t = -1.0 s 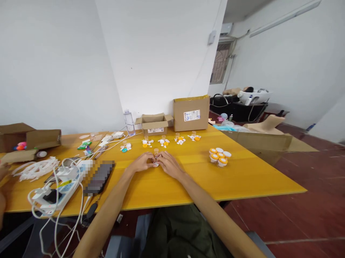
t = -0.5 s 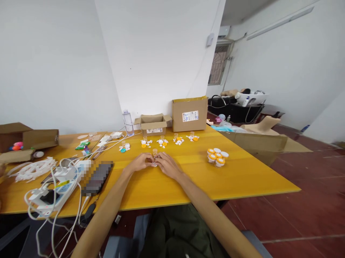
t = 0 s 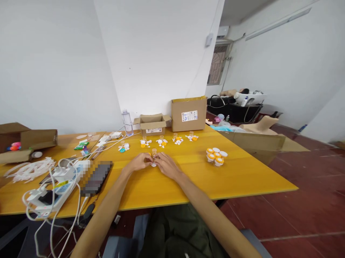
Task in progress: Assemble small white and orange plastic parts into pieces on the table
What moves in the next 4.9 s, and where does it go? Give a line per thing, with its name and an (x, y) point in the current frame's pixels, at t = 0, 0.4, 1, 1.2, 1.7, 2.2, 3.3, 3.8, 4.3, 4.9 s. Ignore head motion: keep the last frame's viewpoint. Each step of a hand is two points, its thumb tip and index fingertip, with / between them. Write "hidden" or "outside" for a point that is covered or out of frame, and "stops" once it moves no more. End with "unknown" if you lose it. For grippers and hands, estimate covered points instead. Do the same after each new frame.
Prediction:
left hand: (152, 164)/(153, 166) (153, 163)/(153, 166) (152, 163)/(152, 167) (152, 163)/(152, 167) (153, 163)/(151, 166) (151, 165)/(151, 167) (151, 163)/(149, 164) (151, 158)/(149, 160) stops
right hand: (155, 164)/(151, 165) (154, 163)/(152, 165) (152, 166)/(152, 165) (152, 166)/(151, 165) (152, 166)/(151, 165) (152, 166)/(151, 166) (152, 166)/(151, 166) (154, 164)/(152, 165) (163, 160)/(157, 161) (163, 162)/(155, 161)

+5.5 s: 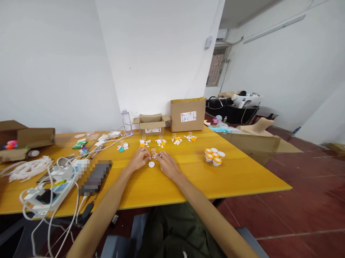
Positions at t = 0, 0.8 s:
left hand: (149, 157)/(150, 159) (151, 164)/(151, 167)

